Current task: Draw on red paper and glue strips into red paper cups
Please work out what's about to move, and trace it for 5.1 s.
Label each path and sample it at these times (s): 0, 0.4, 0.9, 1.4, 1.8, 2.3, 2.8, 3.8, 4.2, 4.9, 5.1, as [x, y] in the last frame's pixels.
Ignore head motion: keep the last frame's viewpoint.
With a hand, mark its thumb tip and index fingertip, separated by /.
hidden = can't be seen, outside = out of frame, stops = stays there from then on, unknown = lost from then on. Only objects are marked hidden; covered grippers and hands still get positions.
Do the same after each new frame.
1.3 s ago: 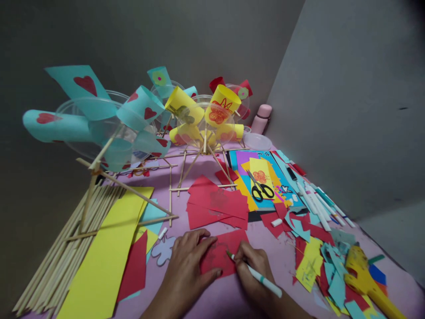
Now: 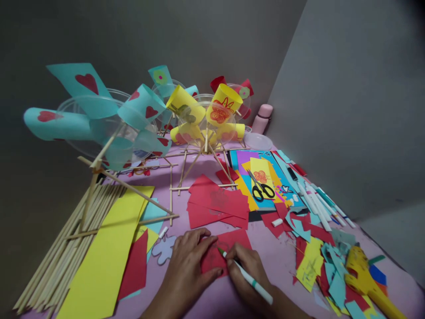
right hand: [233, 260]/[226, 266] [233, 259]/[225, 265] [236, 258]/[230, 263] [239, 259]/[236, 266] [240, 264]/[235, 270] [238, 268]/[235, 276] [235, 265]/[238, 272] [233, 267]/[235, 273] [233, 266]/[232, 273] [230, 261]/[227, 269] [230, 262]/[226, 270]

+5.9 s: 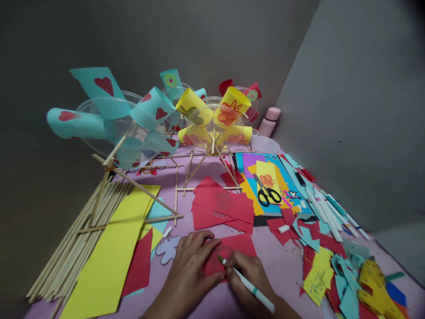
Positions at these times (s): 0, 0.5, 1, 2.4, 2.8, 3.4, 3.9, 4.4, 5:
white marker with green tip: [248, 284] [252, 287] [253, 283] [255, 287] [256, 288] [249, 285] [253, 287] stops
right hand: [233, 268]/[229, 278] [237, 272]/[232, 279] [239, 265]/[236, 276] [241, 271]/[237, 279] [240, 274]/[237, 281] [236, 267]/[230, 275] [237, 273]/[232, 279] [237, 268]/[233, 277] [239, 269]/[236, 277]

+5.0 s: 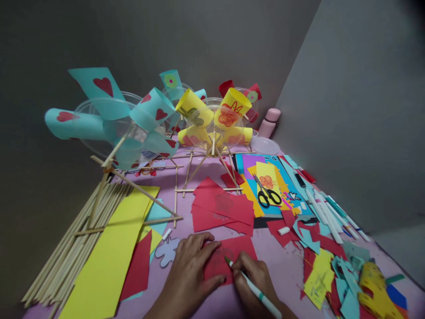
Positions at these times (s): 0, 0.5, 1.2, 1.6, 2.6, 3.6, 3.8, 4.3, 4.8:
white marker with green tip: [254, 288] [256, 286] [251, 288] [253, 289] [268, 269] [252, 298] [251, 299] [247, 303] [246, 304]
left hand: [221, 278]/[222, 245] [218, 279]/[221, 246] [220, 276]/[222, 245] [220, 277]/[222, 245] [211, 278]/[223, 253] [213, 280]/[224, 254] [213, 280]/[224, 253] [213, 280]/[224, 254] [217, 282]/[225, 253]
right hand: [239, 272]/[236, 280] [240, 273]/[239, 281] [237, 273]/[233, 279] [238, 272]/[235, 279] [251, 257]/[253, 263] [234, 278]/[233, 284] [233, 277]/[231, 284] [231, 281]/[228, 287] [230, 285]/[229, 292]

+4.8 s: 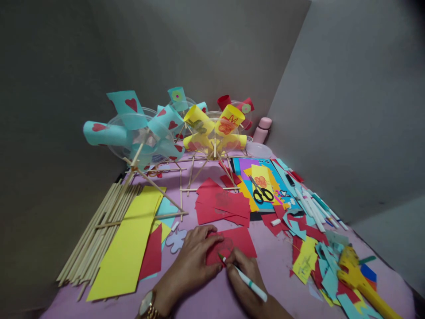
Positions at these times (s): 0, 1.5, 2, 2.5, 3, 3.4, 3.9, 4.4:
white marker with green tip: [244, 278] [251, 280] [253, 276] [246, 277] [251, 275] [254, 275] [255, 279] [254, 282]
right hand: [231, 264]/[230, 270] [235, 267]/[236, 273] [236, 263]/[238, 269] [234, 262]/[230, 268] [238, 260]/[236, 266] [241, 261]/[240, 268] [243, 264]/[241, 271] [242, 270]/[241, 276]

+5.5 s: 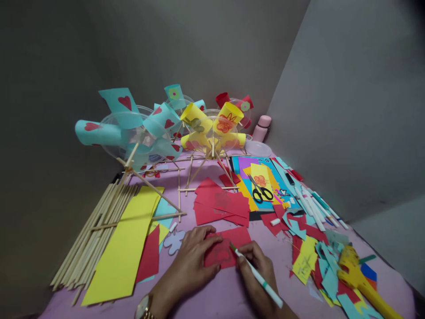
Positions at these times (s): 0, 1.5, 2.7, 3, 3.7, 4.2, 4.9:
white marker with green tip: [257, 276] [246, 286] [247, 280] [251, 279] [251, 284] [252, 285] [244, 283]
right hand: [241, 259]/[238, 261] [234, 270]/[229, 277] [236, 265]/[232, 270] [239, 265]/[236, 269] [238, 271]/[237, 275] [236, 269]/[235, 274] [233, 267]/[227, 271]

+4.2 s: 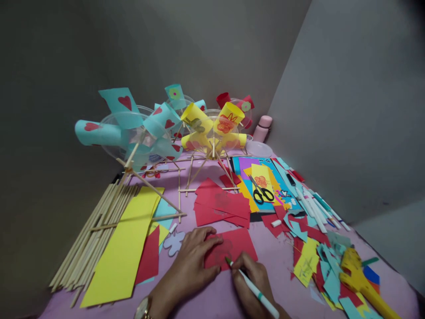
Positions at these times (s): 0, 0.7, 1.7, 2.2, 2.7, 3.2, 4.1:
left hand: [214, 268]/[225, 243] [213, 266]/[224, 243] [222, 278]/[226, 248] [220, 274]/[225, 245] [215, 268]/[224, 243] stops

